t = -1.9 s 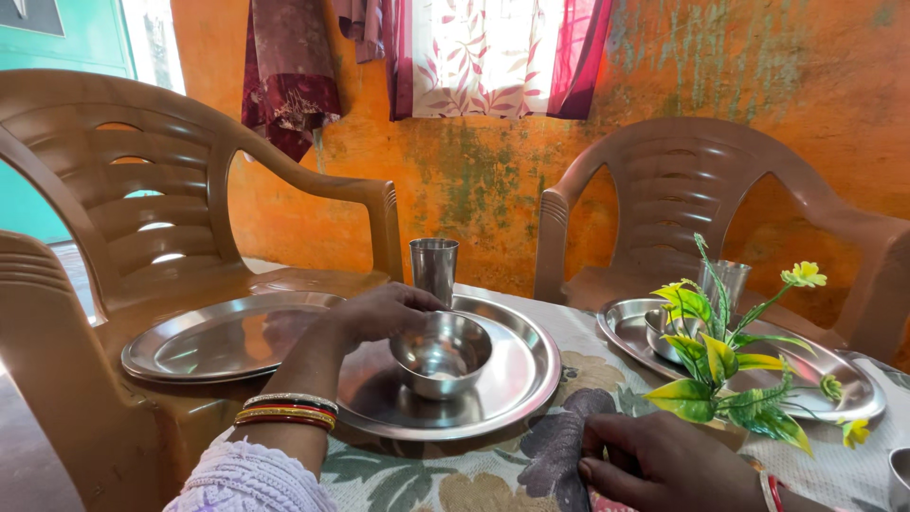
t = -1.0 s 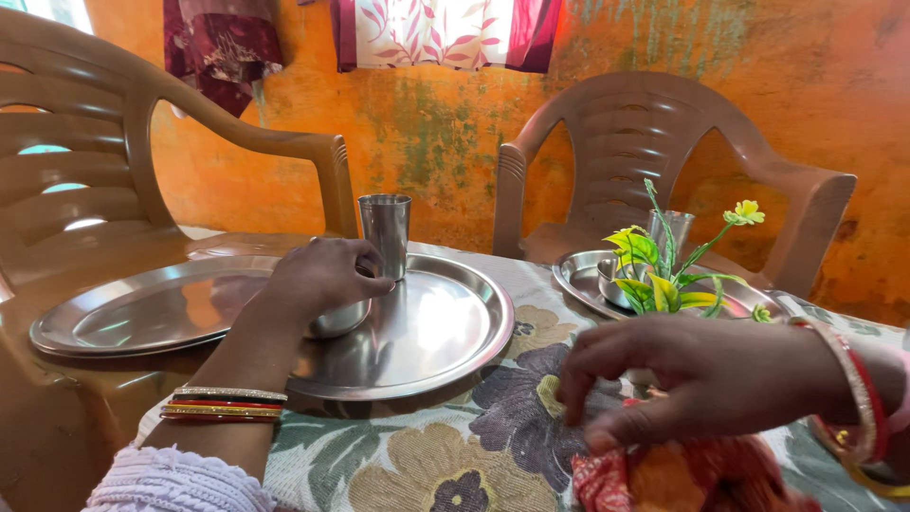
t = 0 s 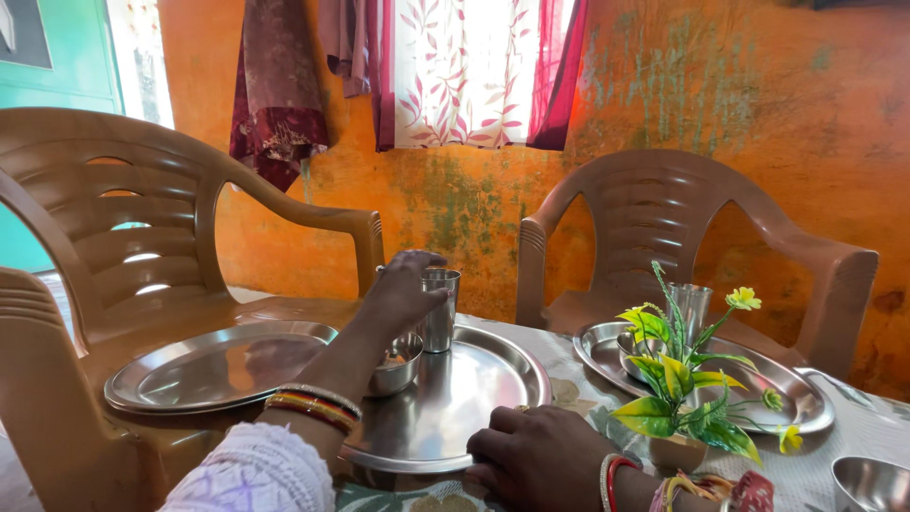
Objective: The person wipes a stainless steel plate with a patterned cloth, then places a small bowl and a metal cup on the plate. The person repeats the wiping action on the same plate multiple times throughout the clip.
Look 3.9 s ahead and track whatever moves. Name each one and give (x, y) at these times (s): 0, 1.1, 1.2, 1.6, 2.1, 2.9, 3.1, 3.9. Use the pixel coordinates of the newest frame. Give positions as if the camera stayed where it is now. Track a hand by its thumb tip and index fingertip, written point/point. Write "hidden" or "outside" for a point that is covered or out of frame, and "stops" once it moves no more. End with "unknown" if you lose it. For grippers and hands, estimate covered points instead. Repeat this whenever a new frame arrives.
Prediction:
small steel bowl: (391, 366) (391, 366) (391, 366) (377, 356) (355, 346) stops
left hand: (450, 291)/(442, 256) (460, 320)/(419, 241) (456, 338)/(421, 254) (422, 373)/(410, 292) (427, 339)/(411, 284) (450, 290)/(451, 276) (443, 298)/(442, 273) (449, 316)/(455, 291)

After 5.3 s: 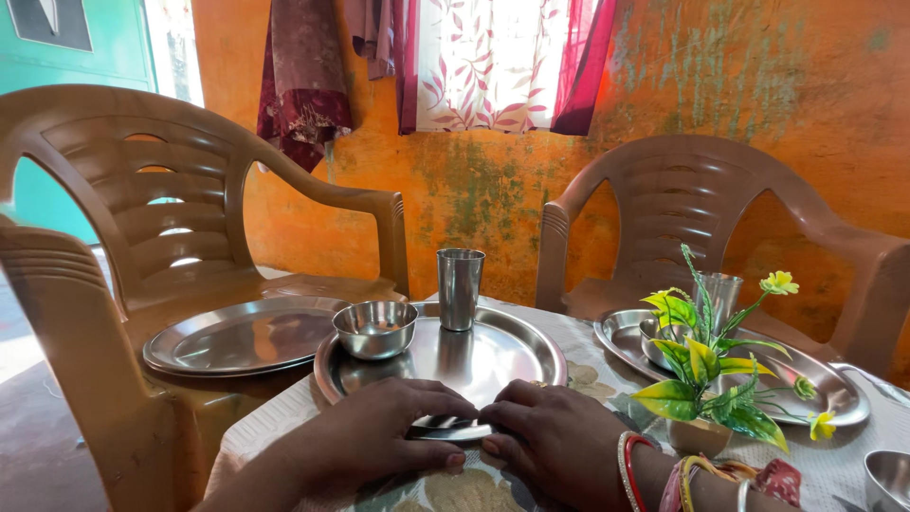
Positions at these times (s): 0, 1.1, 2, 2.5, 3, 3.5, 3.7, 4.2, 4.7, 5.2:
small potted plant with yellow flowers: (704, 371) (704, 371) (714, 379) (668, 342) (639, 314) (635, 309) (630, 310) (637, 311) stops
round steel plate: (731, 366) (731, 366) (731, 366) (731, 366) (718, 370) (730, 396) stops
small steel bowl: (665, 341) (665, 341) (665, 341) (665, 341) (665, 341) (690, 363) (684, 364) hidden hidden hidden
tall steel cup: (717, 302) (717, 302) (717, 302) (717, 302) (717, 302) (717, 302) (717, 302) (763, 343) (778, 345) (790, 362)
left hand: (462, 465)/(472, 420) (502, 451)/(507, 409) (723, 471)/(703, 436) (686, 416)/(672, 393) (662, 374)/(658, 358) (660, 368)/(653, 364) (655, 370)/(646, 363) (656, 370)/(640, 363) (658, 365)/(652, 372) (655, 364)/(647, 365)
right hand: (491, 445)/(486, 427) outside outside (825, 476)/(815, 446) (710, 426)/(713, 417) (721, 389)/(698, 339) (677, 363)/(668, 348) (758, 299)/(769, 262) (779, 323)/(787, 328) (777, 323)/(794, 315)

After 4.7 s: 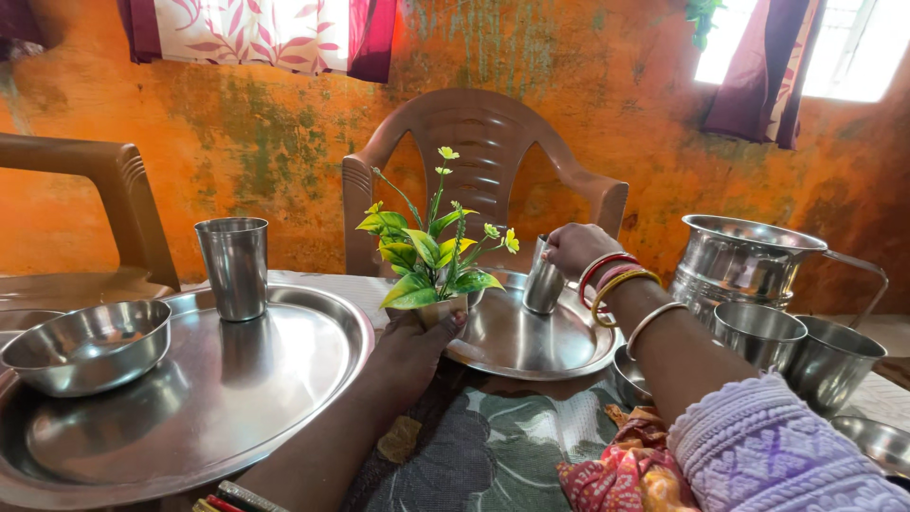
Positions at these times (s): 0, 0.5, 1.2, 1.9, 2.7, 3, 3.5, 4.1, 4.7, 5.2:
small potted plant with yellow flowers: (437, 266) (439, 263) (395, 236) (408, 222) (371, 242) (380, 249) stops
red and orange patterned cloth: (630, 469) (630, 469) (630, 469) (630, 469) (630, 469) (630, 469) (632, 480) (554, 450) (539, 413) (537, 422)
left hand: (457, 315)/(454, 320) (455, 314)/(450, 314) (418, 289)/(387, 284) (414, 292)/(403, 276) (483, 394)/(478, 379) (484, 395)/(483, 385) (489, 410)/(482, 396) (463, 475)/(459, 421) (443, 467)/(452, 440) (444, 473)/(453, 440)
right hand: (547, 255)/(552, 257) (546, 256)/(556, 247) (445, 337)/(431, 320) (417, 266)/(416, 246) (380, 289)/(386, 270) (421, 293)/(433, 270) (644, 495)/(583, 451) (534, 466)/(482, 424) (519, 433)/(493, 393) (520, 450)/(492, 408)

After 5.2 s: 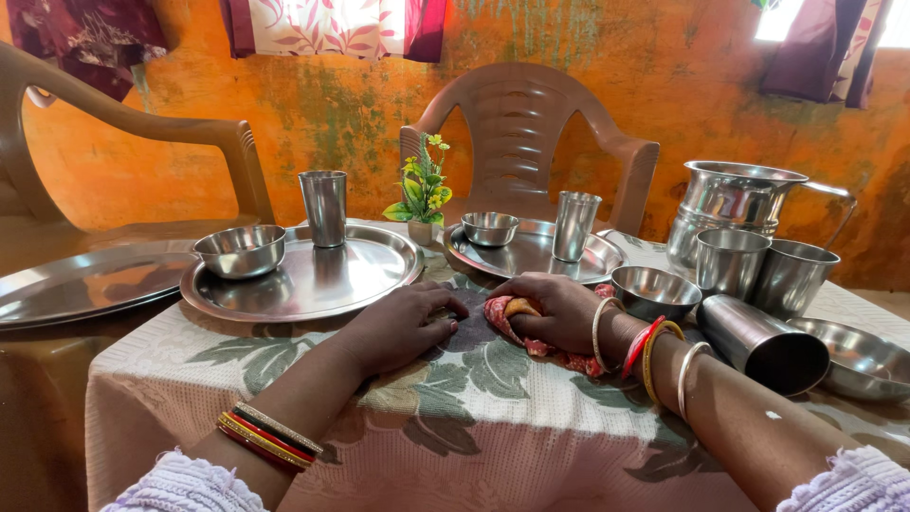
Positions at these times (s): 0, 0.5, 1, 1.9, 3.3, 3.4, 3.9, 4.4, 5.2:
red and orange patterned cloth: (537, 326) (537, 328) (532, 325) (372, 318) (294, 298) (295, 299) (331, 285) stops
round steel plate: (92, 280) (92, 280) (92, 280) (92, 280) (92, 280) (92, 280) (82, 265) (79, 265) (68, 241)
left hand: (454, 329)/(462, 313) (453, 327)/(462, 317) (454, 328)/(458, 318) (295, 301)/(303, 291) (152, 274)/(158, 281) (152, 273)/(156, 279) (177, 263)/(175, 248) (175, 270)/(176, 253) (95, 238)/(101, 227)
right hand: (511, 323)/(494, 297) (512, 326)/(493, 298) (511, 323)/(492, 294) (344, 326)/(305, 300) (243, 293)/(232, 282) (242, 292)/(230, 279) (245, 306)/(223, 284) stops

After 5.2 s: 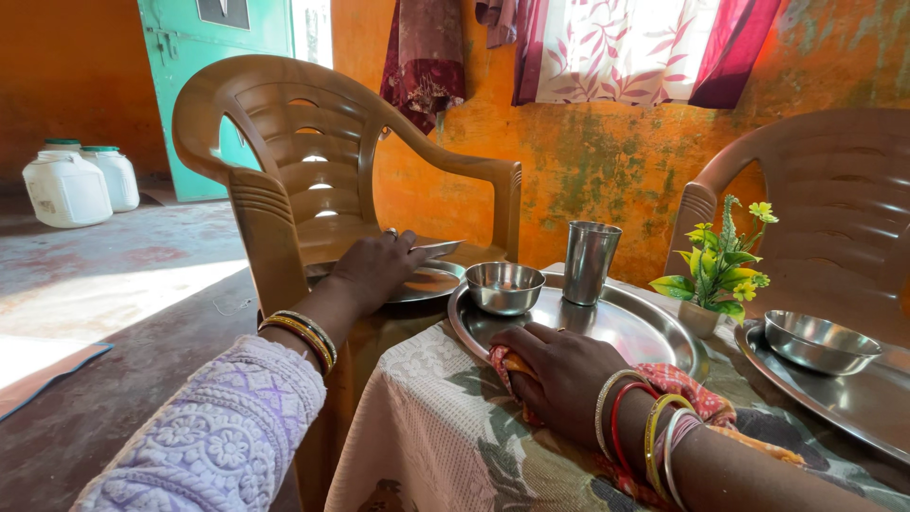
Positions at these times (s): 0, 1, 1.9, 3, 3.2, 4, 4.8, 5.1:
red and orange patterned cloth: (611, 385) outside hidden outside stops
round steel plate: (384, 260) (528, 248) outside outside outside outside outside outside
left hand: (402, 265)/(407, 257) (518, 332)/(580, 293) outside (757, 440)/(760, 414) (740, 445)/(754, 423) (707, 420)/(742, 414) stops
right hand: (507, 372)/(493, 340) (873, 252)/(833, 247) outside outside outside outside outside outside

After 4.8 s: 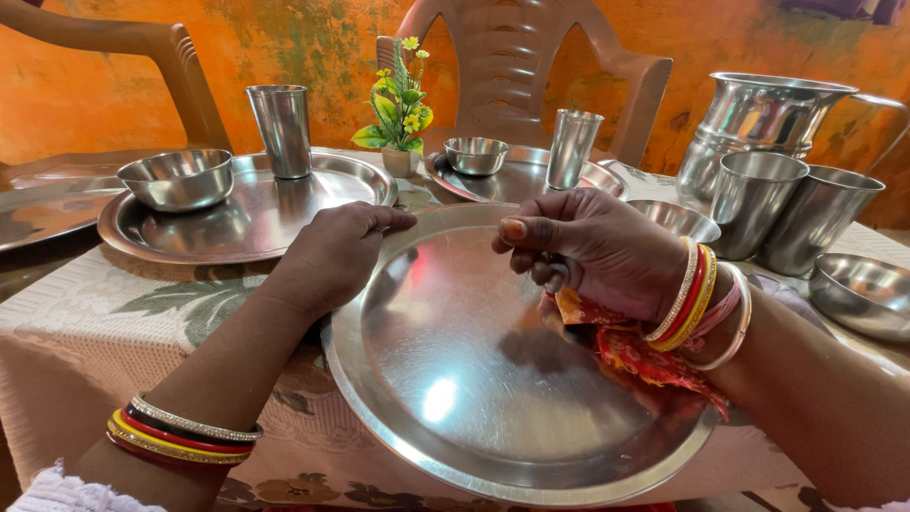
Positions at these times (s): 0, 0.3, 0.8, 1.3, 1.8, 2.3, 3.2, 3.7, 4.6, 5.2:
red and orange patterned cloth: (626, 344) (626, 344) (626, 344) (619, 229) (494, 406) (460, 361) (451, 381) (606, 323) (654, 349) (585, 332)
round steel plate: (519, 348) (519, 348) (532, 343) (534, 337) (561, 354) (558, 353) (559, 374) (553, 364) (553, 376) (548, 356)
left hand: (378, 228)/(406, 221) (376, 229)/(406, 220) (372, 220)/(386, 217) (378, 221)/(390, 218) (393, 241)/(402, 231) (391, 244)/(403, 234) (390, 250)/(402, 235) (388, 255)/(404, 240) (386, 252)/(395, 242) (382, 258)/(387, 247)
right hand: (519, 228)/(505, 235) (513, 211)/(507, 224) (546, 216)/(541, 205) (626, 195)/(598, 167) (475, 383)/(417, 314) (448, 340)/(416, 258) (433, 369)/(374, 300) (581, 290)/(540, 262) (629, 343)/(583, 347) (514, 280)/(510, 258)

